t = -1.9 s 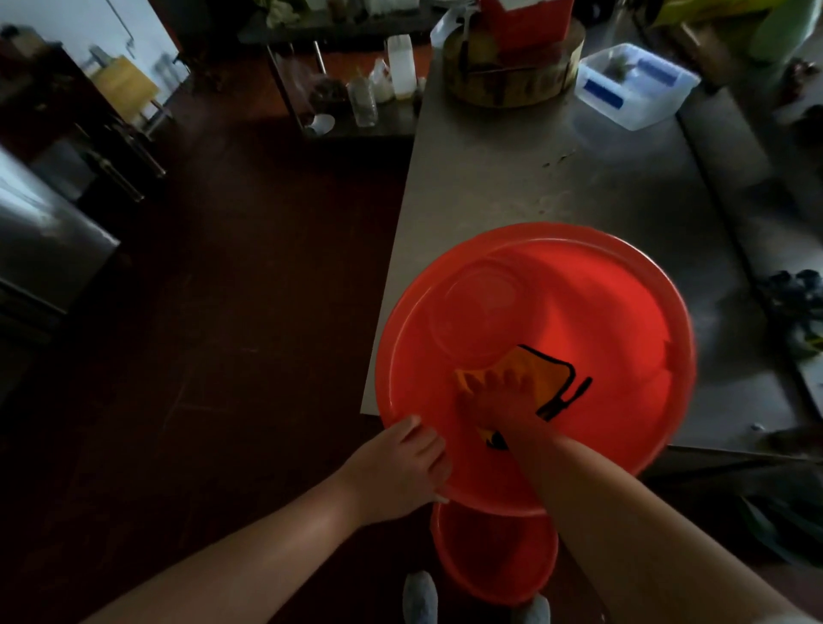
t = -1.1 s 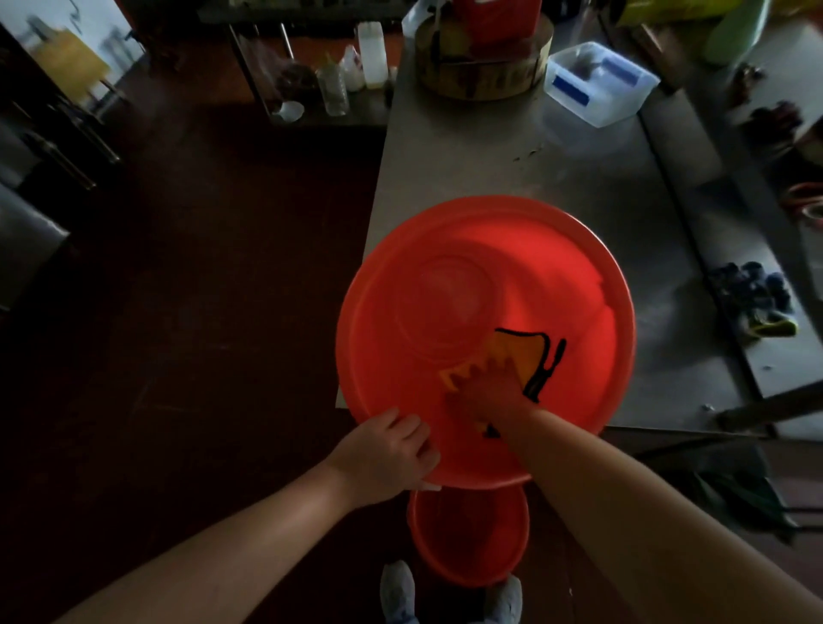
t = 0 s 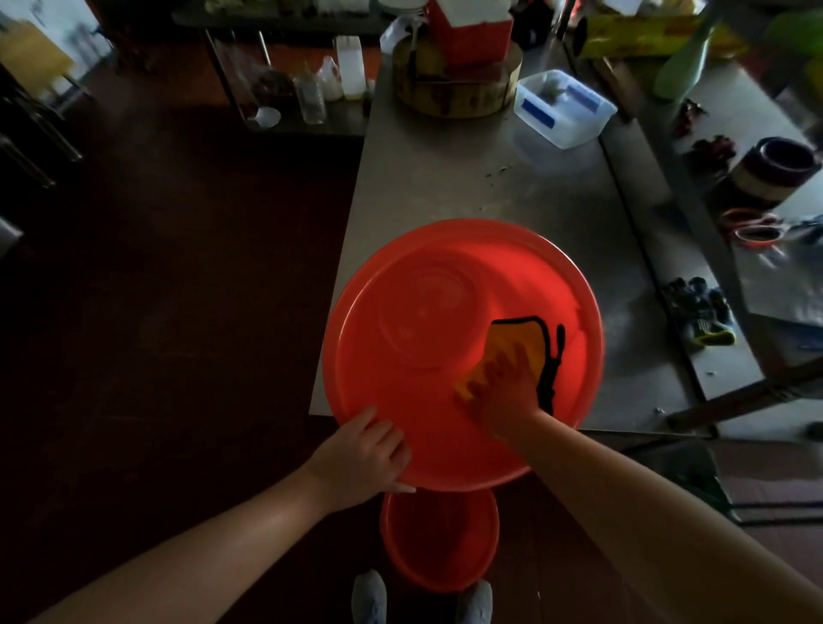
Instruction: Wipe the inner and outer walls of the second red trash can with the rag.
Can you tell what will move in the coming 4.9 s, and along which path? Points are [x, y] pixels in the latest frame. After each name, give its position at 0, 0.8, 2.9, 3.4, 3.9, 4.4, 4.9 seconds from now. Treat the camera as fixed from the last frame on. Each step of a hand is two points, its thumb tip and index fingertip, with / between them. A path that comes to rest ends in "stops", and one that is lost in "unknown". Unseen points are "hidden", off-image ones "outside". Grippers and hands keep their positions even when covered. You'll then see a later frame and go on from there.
yellow rag with black trim: [512, 360] [504, 405] [461, 395] [461, 417] [461, 381] [475, 416] [465, 375]
right hand: [462, 393]/[472, 379] [460, 429]/[460, 404] [419, 399]/[425, 379] [420, 426]/[426, 401] [418, 390]/[424, 373] [432, 432]/[436, 406] [431, 385]/[440, 368]

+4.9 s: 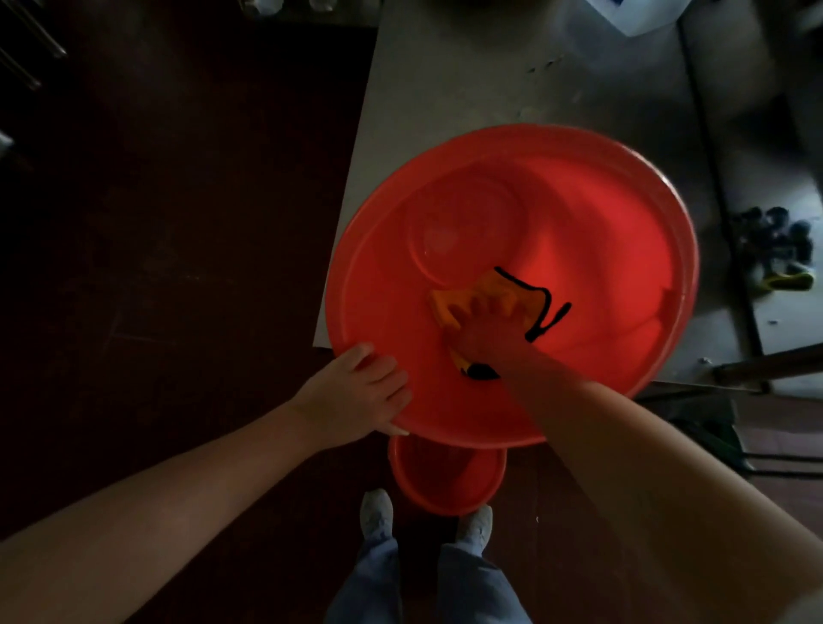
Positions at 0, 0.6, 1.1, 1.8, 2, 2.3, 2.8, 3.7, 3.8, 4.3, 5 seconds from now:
red plastic trash can: [511, 283] [520, 266] [522, 236] [541, 229] [552, 247] [555, 286] [530, 315] [576, 290] [585, 286] [585, 283] [594, 273]
yellow rag with black trim: [489, 311] [515, 366] [534, 336] [561, 325] [567, 337] [534, 335] [548, 305] [579, 317] [542, 332] [599, 327] [543, 301]
left hand: [408, 422]/[393, 380] [379, 369]/[380, 316] [418, 376]/[433, 312] [445, 366]/[437, 310] [457, 401]/[450, 354] [442, 416]/[452, 369] [429, 420]/[435, 383] [477, 414]/[479, 371] [486, 414]/[485, 374] [492, 416]/[492, 374] [493, 423]/[494, 387]
right hand: [450, 321]/[460, 302] [479, 408]/[478, 359] [538, 416]/[509, 351] [568, 396]/[534, 335] [542, 409]/[536, 346] [481, 356]/[493, 322] [505, 320]/[514, 296] [532, 354]/[539, 323] [494, 355]/[500, 319] [550, 366]/[556, 334] [496, 319]/[504, 295]

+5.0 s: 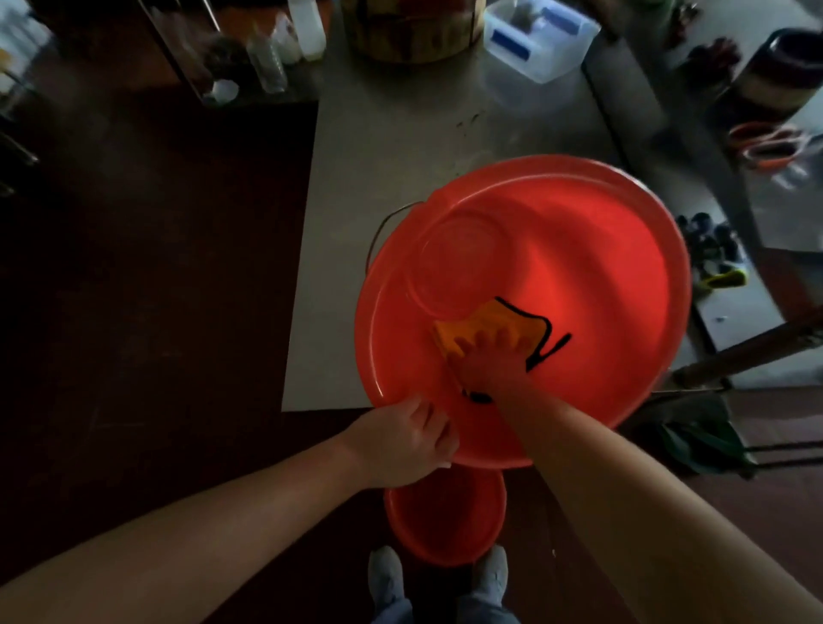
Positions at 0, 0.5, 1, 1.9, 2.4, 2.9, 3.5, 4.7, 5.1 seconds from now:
red plastic trash can: [521, 309] [498, 301] [513, 311] [496, 294] [475, 294] [438, 274] [471, 292] hidden hidden
yellow rag with black trim: [492, 337] [498, 360] [501, 363] [491, 375] [472, 385] [445, 363] [503, 353] hidden hidden
left hand: [450, 469]/[448, 432] [441, 464]/[440, 427] [438, 468]/[438, 431] [406, 437]/[410, 410] [351, 407]/[365, 375] [333, 377]/[343, 336] [332, 368]/[335, 372] unknown
right hand: [450, 361]/[457, 336] [461, 397]/[458, 361] [461, 392]/[461, 362] [470, 403]/[465, 376] [477, 439]/[469, 395] [469, 437]/[459, 390] [498, 428]/[494, 370] unknown

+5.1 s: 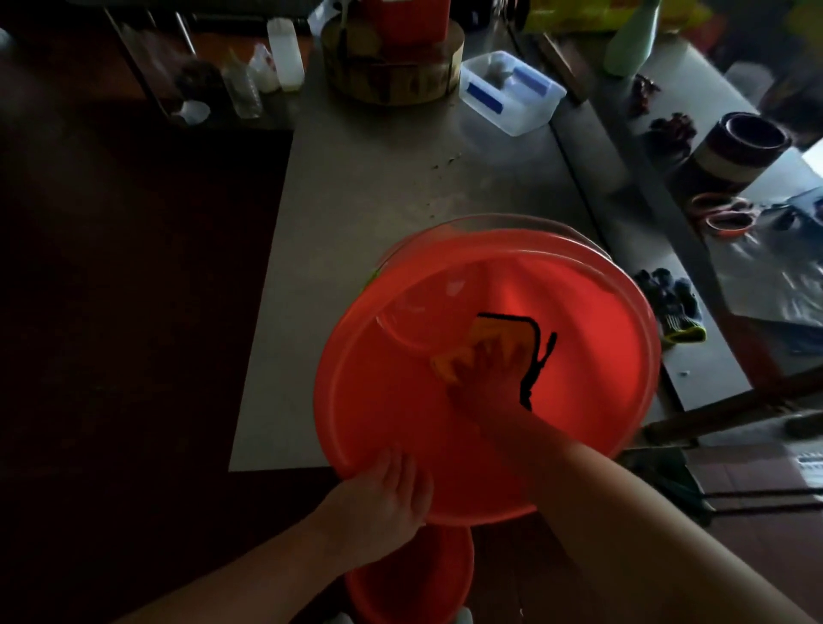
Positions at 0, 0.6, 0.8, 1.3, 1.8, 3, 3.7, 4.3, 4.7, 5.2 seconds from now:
red plastic trash can: hidden [498, 379] [498, 374] [501, 368] [493, 366] [489, 341] [505, 356] [481, 336] [468, 339] [460, 316]
yellow rag with black trim: hidden [507, 360] [479, 400] [524, 387] [489, 428] [462, 369] [470, 384] [480, 408] [487, 422] [475, 403]

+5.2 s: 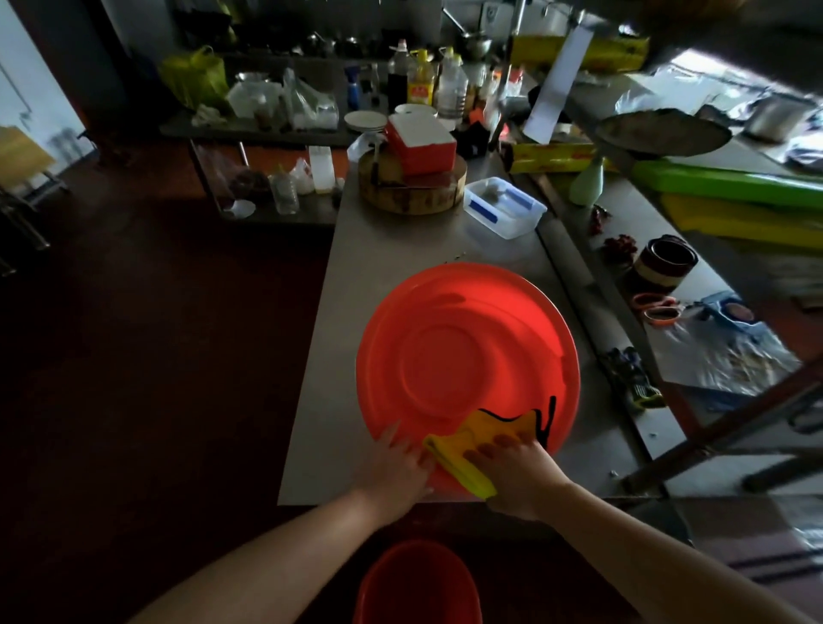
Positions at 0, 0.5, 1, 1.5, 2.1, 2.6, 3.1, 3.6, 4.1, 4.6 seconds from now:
red plastic trash can: [468, 378] [475, 383] [471, 396] [483, 401] [483, 396] [476, 397] [483, 408] [472, 416] [485, 408] [489, 409]
yellow rag with black trim: [480, 443] [483, 453] [480, 465] [488, 465] [467, 422] [448, 433] [494, 419] [463, 440] [460, 452] [503, 462]
left hand: [425, 486]/[425, 451] [408, 472]/[397, 438] [424, 513]/[388, 480] [430, 515]/[396, 471] [429, 510]/[396, 466] [432, 508]/[396, 470] [425, 522]/[394, 477] [416, 530]/[384, 487] [430, 520]/[396, 478] [433, 523]/[396, 480]
right hand: [492, 503]/[468, 457] [497, 514]/[472, 462] [489, 531]/[467, 475] [465, 526]/[467, 470] [439, 439]/[440, 424] [410, 444]/[415, 424] [470, 425]/[474, 436] [444, 449]/[446, 444] [424, 472]/[427, 446] [468, 491]/[468, 463]

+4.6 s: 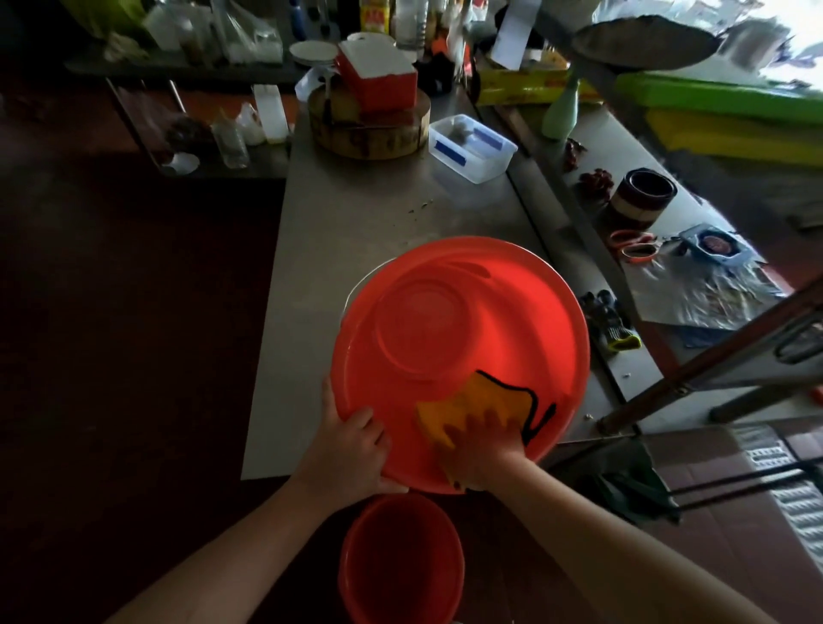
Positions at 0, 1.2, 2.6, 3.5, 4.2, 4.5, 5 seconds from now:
red plastic trash can: [460, 362] [460, 356] [462, 357] [426, 343] [441, 343] [458, 356] [466, 390]
yellow rag with black trim: [477, 416] [445, 397] [452, 414] [448, 418] [444, 426] [463, 434] [451, 405]
left hand: [405, 487]/[363, 445] [399, 477]/[361, 432] [400, 481]/[367, 433] [327, 441]/[320, 379] [330, 425]/[334, 412] [366, 493]/[366, 451] [360, 494]/[366, 454]
right hand: [442, 448]/[441, 419] [405, 402]/[412, 383] [429, 424]/[425, 408] [463, 481]/[433, 429] [460, 480]/[429, 427] [437, 448]/[442, 432] [441, 405]/[448, 397]

